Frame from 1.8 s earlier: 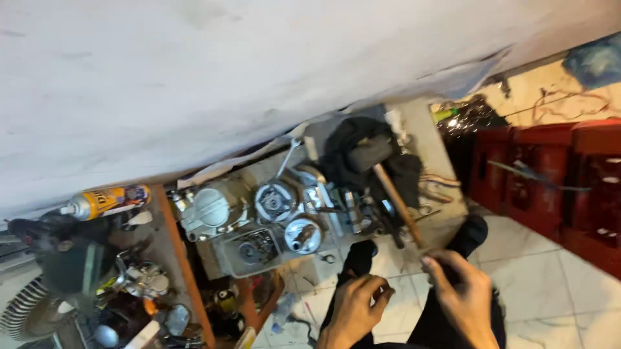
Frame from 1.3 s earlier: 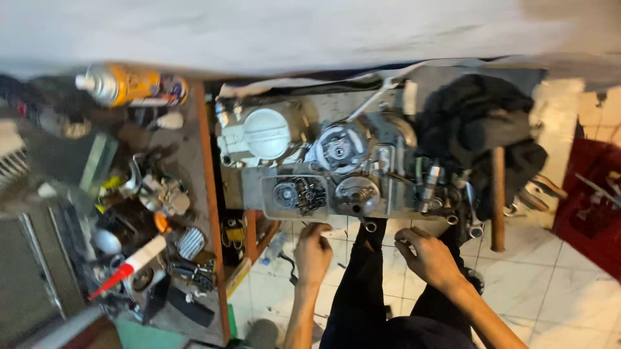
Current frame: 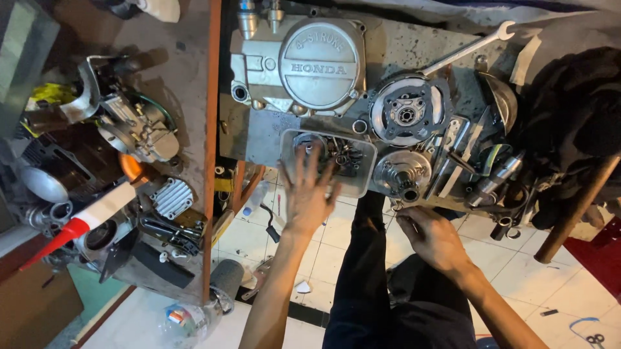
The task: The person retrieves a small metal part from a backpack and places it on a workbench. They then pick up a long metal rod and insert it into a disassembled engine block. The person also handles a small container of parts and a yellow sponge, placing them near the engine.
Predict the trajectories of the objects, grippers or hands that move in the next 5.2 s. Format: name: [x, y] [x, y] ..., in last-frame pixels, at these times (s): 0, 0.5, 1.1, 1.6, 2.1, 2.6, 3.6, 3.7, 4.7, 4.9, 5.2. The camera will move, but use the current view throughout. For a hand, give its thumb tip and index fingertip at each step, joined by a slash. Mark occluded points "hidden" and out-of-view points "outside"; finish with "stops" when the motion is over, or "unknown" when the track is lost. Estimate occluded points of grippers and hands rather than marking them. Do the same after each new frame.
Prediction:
round metal bowl of small parts: hidden hidden hidden hidden hidden hidden hidden hidden [250, 183] [256, 185] [285, 204]
yellow padlock with key and tape roll: hidden hidden hidden hidden hidden hidden hidden hidden hidden [249, 197] [279, 217]
dark ring gasket and sprocket stack: [310, 149] [320, 147] [334, 151] [341, 152] stops
left hand: [341, 185]/[333, 163] [355, 195]/[339, 179] [359, 164]/[323, 144] [339, 152]/[300, 145] [324, 192]/[311, 191] [250, 209]/[253, 200] [238, 179]/[243, 169] [246, 186]/[245, 176] [249, 198]/[242, 191] [262, 204]/[255, 195] [284, 220]/[282, 221]
right hand: [401, 223]/[401, 214] [383, 229]/[383, 222] [377, 237]/[373, 223] [363, 228]/[362, 221] [369, 228]/[369, 221] [365, 235]/[363, 229] [373, 244]/[373, 239] stops

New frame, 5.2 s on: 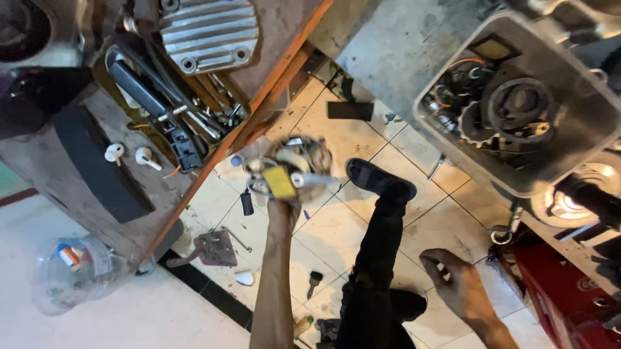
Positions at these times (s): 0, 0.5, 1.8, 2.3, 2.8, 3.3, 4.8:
round metal bowl of small parts: [296, 169] [411, 266] outside outside outside stops
yellow padlock with key and tape roll: [281, 180] [380, 274] outside outside outside outside outside
left hand: [286, 188]/[283, 187] [363, 264]/[364, 250] outside outside outside outside outside
right hand: [424, 262]/[423, 254] [482, 313]/[492, 277] outside outside outside outside outside

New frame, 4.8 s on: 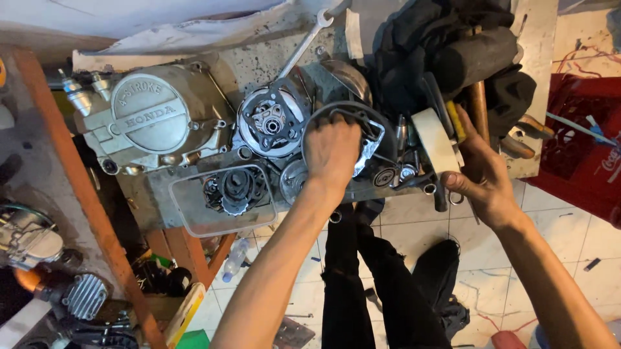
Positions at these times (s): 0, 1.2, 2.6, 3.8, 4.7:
yellow padlock with key and tape roll: [443, 136] [436, 128] [433, 131] [422, 139] [415, 144]
silver cylinder gasket: [364, 145] hidden [336, 195] stops
left hand: [347, 138]/[348, 143] [338, 163]/[345, 143] [326, 155]/[321, 161] [321, 143]/[320, 147] [314, 140]/[312, 148]
right hand: [443, 180]/[452, 117] [438, 176]/[451, 106] [429, 179]/[448, 112] [424, 186]/[439, 121] [413, 193]/[431, 123]

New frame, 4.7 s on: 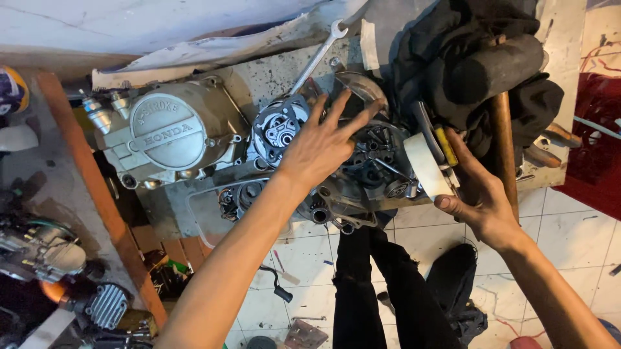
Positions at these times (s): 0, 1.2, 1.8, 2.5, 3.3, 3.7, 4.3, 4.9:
yellow padlock with key and tape roll: [435, 157] [358, 165] stops
small metal nuts: hidden [488, 295] outside outside hidden hidden hidden hidden
left hand: [328, 151]/[326, 159] [481, 300]/[480, 282] outside outside unknown
right hand: [432, 207]/[451, 133] [498, 304]/[517, 278] outside outside unknown

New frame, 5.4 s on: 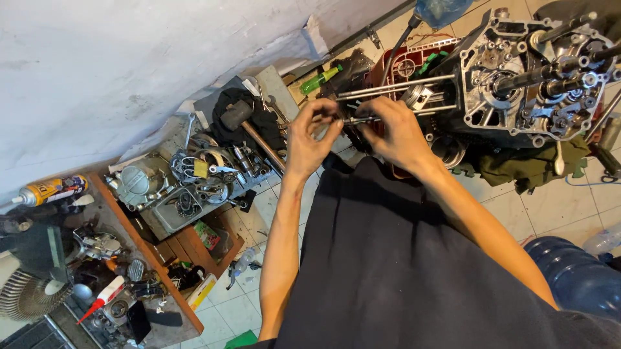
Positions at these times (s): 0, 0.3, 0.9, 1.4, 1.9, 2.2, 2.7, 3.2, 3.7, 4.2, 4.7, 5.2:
left hand: [339, 119]/[336, 108] [346, 125]/[338, 102] [345, 126]/[344, 115] [345, 126]/[341, 106] [340, 123]/[340, 113] [341, 119]/[339, 118] [340, 119]/[339, 117] [344, 122]/[342, 115] [348, 123]/[345, 118] [343, 125]/[343, 112] [346, 128]/[347, 120] [344, 119]/[343, 120]
right hand: [360, 129]/[359, 112] [360, 129]/[358, 113] [359, 128]/[357, 114] [357, 128]/[357, 114] [354, 127]/[355, 114] [352, 123]/[353, 116] [352, 129]/[355, 113] [352, 123]/[353, 115] [358, 130]/[356, 112] [354, 124]/[355, 116] [359, 128]/[356, 114] [360, 117]/[359, 111]

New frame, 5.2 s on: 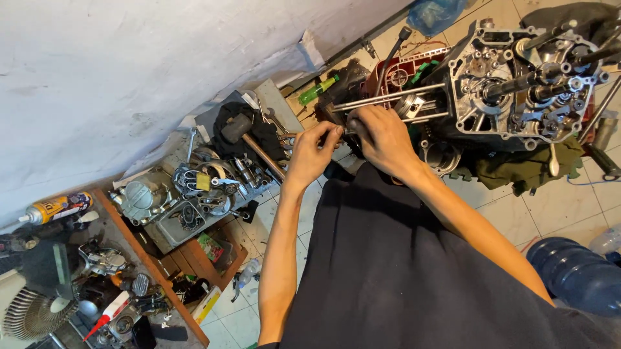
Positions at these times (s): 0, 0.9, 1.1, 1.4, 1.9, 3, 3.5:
left hand: [340, 130]/[339, 131] [341, 139]/[337, 138] [332, 139]/[334, 135] [330, 140]/[333, 131] [331, 139]/[335, 125] [338, 140]/[337, 126] [338, 136]/[340, 129]
right hand: [355, 128]/[354, 122] [353, 140]/[350, 126] [353, 138]/[347, 126] [350, 135]/[353, 132] [345, 134]/[349, 130] [345, 132]/[348, 128] [348, 138]/[346, 129]

